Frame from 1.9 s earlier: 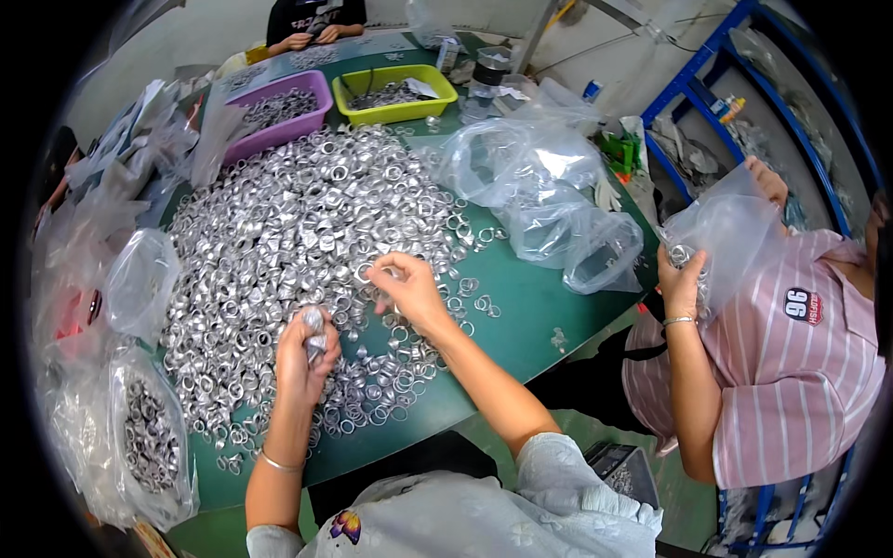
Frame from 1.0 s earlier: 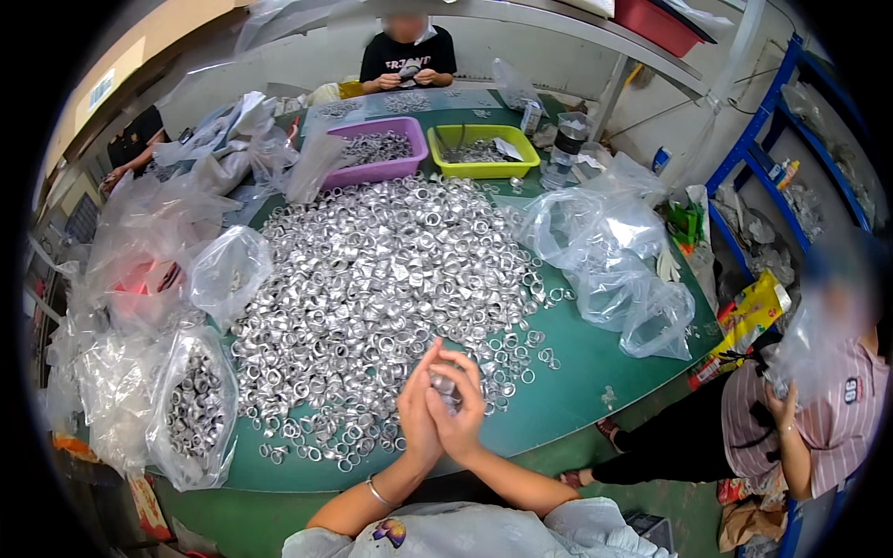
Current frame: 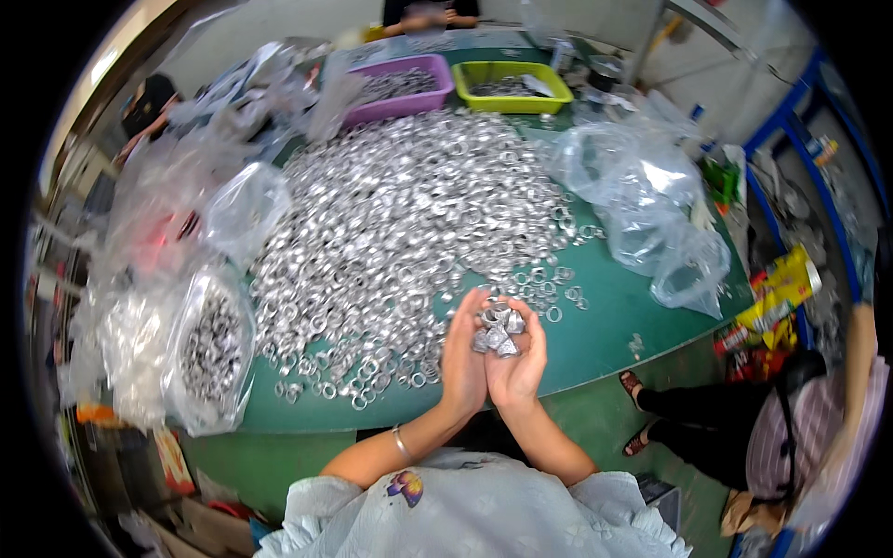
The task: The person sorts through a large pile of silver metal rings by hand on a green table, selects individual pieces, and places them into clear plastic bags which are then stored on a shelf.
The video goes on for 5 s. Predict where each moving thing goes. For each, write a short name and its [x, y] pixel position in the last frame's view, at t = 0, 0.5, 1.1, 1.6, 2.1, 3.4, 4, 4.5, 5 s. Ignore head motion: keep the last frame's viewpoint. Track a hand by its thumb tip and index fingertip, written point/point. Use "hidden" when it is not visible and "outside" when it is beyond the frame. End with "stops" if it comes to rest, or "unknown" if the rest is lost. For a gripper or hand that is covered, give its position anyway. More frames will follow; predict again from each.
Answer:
handful of silver rings: [498, 329] [451, 333] [196, 352] hidden hidden hidden hidden hidden hidden
left hand: [462, 316]/[475, 294] [445, 326]/[464, 315] [187, 332]/[189, 327] [204, 330]/[193, 333] [409, 276]/[412, 247] [388, 293]/[401, 276] [404, 297]/[415, 285] [404, 290]/[407, 285] [400, 294]/[390, 283]
right hand: [536, 315]/[515, 303] [429, 345]/[430, 305] [464, 335]/[456, 323] [479, 303]/[474, 290] [447, 300]/[450, 289] [485, 262]/[487, 267] [457, 294]/[455, 288] [535, 299]/[535, 291] [615, 269]/[614, 269]

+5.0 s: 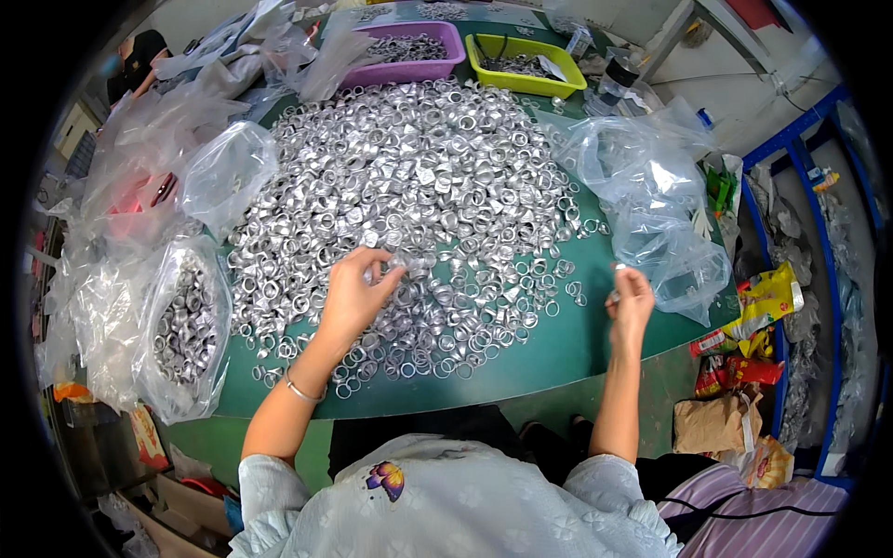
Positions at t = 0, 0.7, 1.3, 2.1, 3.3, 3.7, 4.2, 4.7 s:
handful of silver rings: [377, 271] [404, 272] [402, 282] [399, 295] hidden hidden [404, 270] [377, 310]
left hand: [396, 273]/[387, 260] [399, 278]/[405, 265] [443, 292]/[440, 286] [393, 271]/[407, 283] [430, 278]/[423, 268] [424, 286]/[417, 269] [419, 275]/[422, 277] [375, 279]/[388, 291]
right hand: [619, 269]/[618, 268] [518, 302]/[524, 290] [565, 260]/[552, 262] [464, 254]/[471, 257] [451, 283]/[461, 273] [460, 283]/[464, 271] [448, 278]/[463, 273] [600, 263]/[604, 262]

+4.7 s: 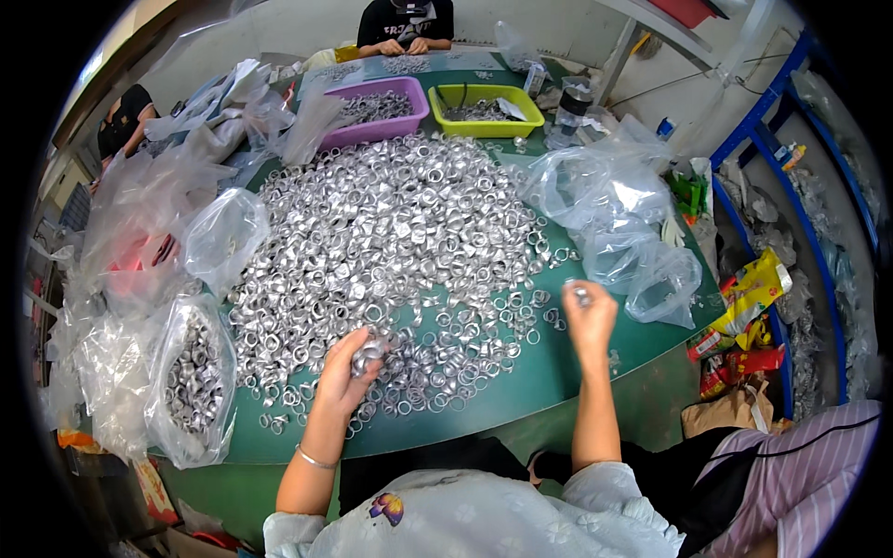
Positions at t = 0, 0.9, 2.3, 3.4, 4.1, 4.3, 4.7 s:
handful of silver rings: [367, 357] [388, 385] [372, 360] [399, 335] [416, 360] [425, 358] [430, 365]
left hand: [361, 329]/[375, 339] [377, 353]/[394, 357] [372, 344]/[386, 328] [421, 336]/[417, 329] [395, 340]/[412, 326] [398, 339]/[418, 320] [411, 342]/[431, 323]
right hand: [568, 287]/[573, 285] [440, 310]/[440, 304] [429, 341]/[424, 322] [448, 342]/[447, 320] [479, 296]/[458, 301] [488, 306]/[464, 305] [418, 352]/[416, 338]

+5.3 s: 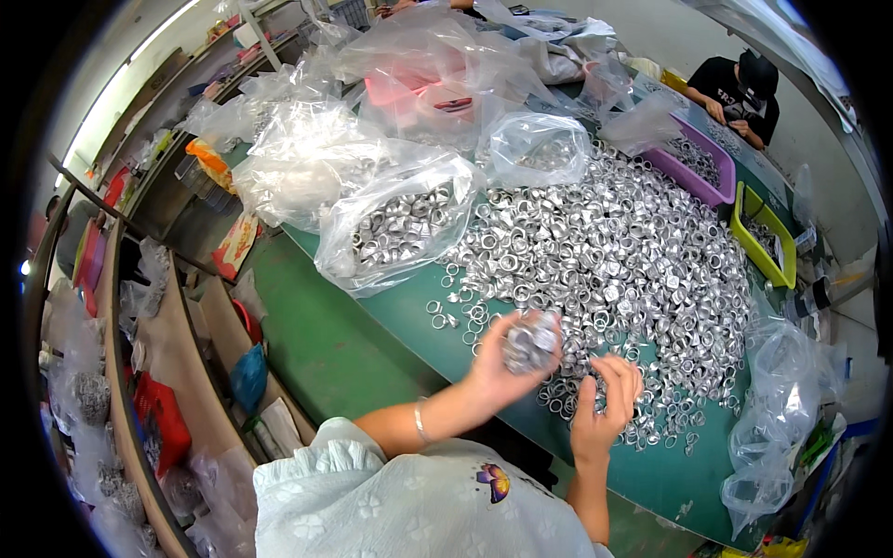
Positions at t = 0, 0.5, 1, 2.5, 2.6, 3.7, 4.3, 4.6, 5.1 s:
handful of silver rings: hidden hidden hidden hidden hidden [658, 352] [642, 329] [641, 331] [645, 322]
left hand: [517, 314]/[533, 312] [392, 183]/[381, 185] [524, 329]/[535, 319] [603, 306]/[612, 287] [602, 305]/[612, 287] [602, 315]/[609, 305] [589, 269]/[592, 252] [581, 278]/[582, 255] [571, 269]/[578, 246]
right hand: [585, 379]/[593, 363] [582, 383]/[580, 378] [612, 385]/[617, 377] [622, 316]/[631, 314] [626, 320]/[635, 319] [671, 333]/[662, 331] [625, 318]/[627, 320] [651, 310]/[648, 297] [609, 287]/[619, 285]

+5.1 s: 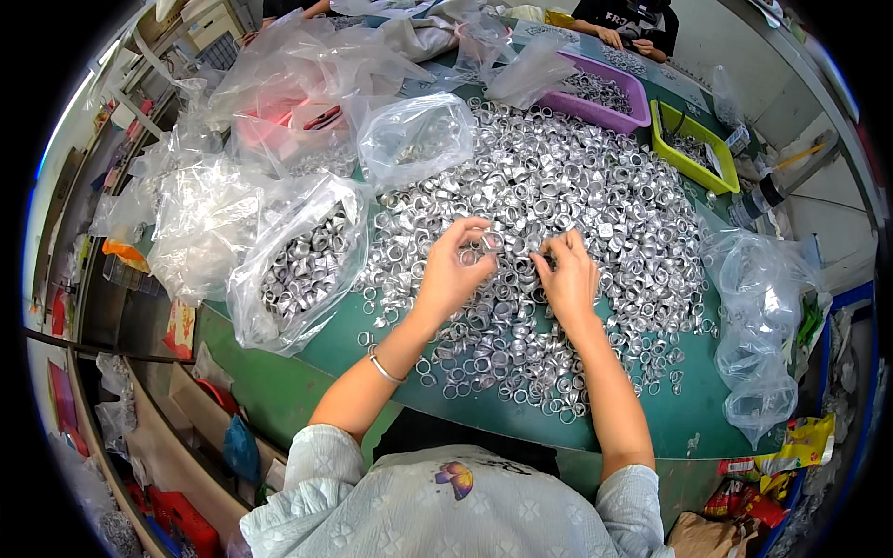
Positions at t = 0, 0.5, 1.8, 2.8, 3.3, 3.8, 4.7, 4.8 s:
handful of silver rings: [586, 284] [586, 273] [558, 342] [348, 282] hidden hidden hidden hidden
clear plastic bag of silver rings: [300, 261] [300, 261] [300, 261] [300, 261] [302, 243] [293, 251] stops
left hand: [488, 254]/[488, 228] [473, 254]/[489, 258] [528, 326]/[549, 326] [319, 265]/[329, 256] [271, 214]/[267, 209] [486, 275]/[492, 255] [512, 288]/[515, 274] [513, 288]/[514, 272]
right hand: [537, 257]/[547, 251] [594, 253]/[589, 243] [549, 328]/[563, 315] [539, 354]/[532, 354] [558, 349]/[553, 351] [534, 277]/[539, 253] [562, 288]/[569, 286] [585, 294]/[587, 297]

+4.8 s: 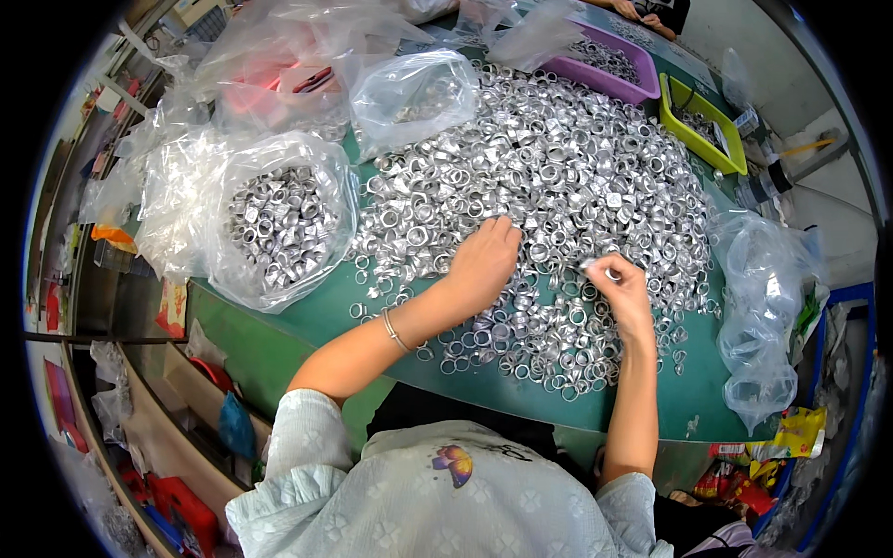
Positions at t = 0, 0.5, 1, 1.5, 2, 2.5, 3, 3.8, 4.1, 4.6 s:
handful of silver rings: hidden hidden [535, 291] hidden hidden hidden hidden [584, 276] [597, 267] [598, 291]
left hand: [515, 257]/[517, 240] [534, 262]/[530, 253] [545, 273]/[554, 291] [576, 326]/[584, 318] [561, 338]/[572, 335] [617, 296]/[628, 284] [594, 295]/[600, 289] [598, 281]/[598, 283] [613, 271]/[614, 272] [636, 267]/[621, 279]
right hand: [591, 266]/[593, 270] [605, 307]/[612, 302] [630, 304]/[618, 295] [681, 360]/[674, 360] [757, 387]/[760, 392] [647, 314]/[653, 299] [658, 325]/[665, 313] [668, 301]/[668, 298] [652, 297]/[655, 295] [672, 285]/[675, 292]

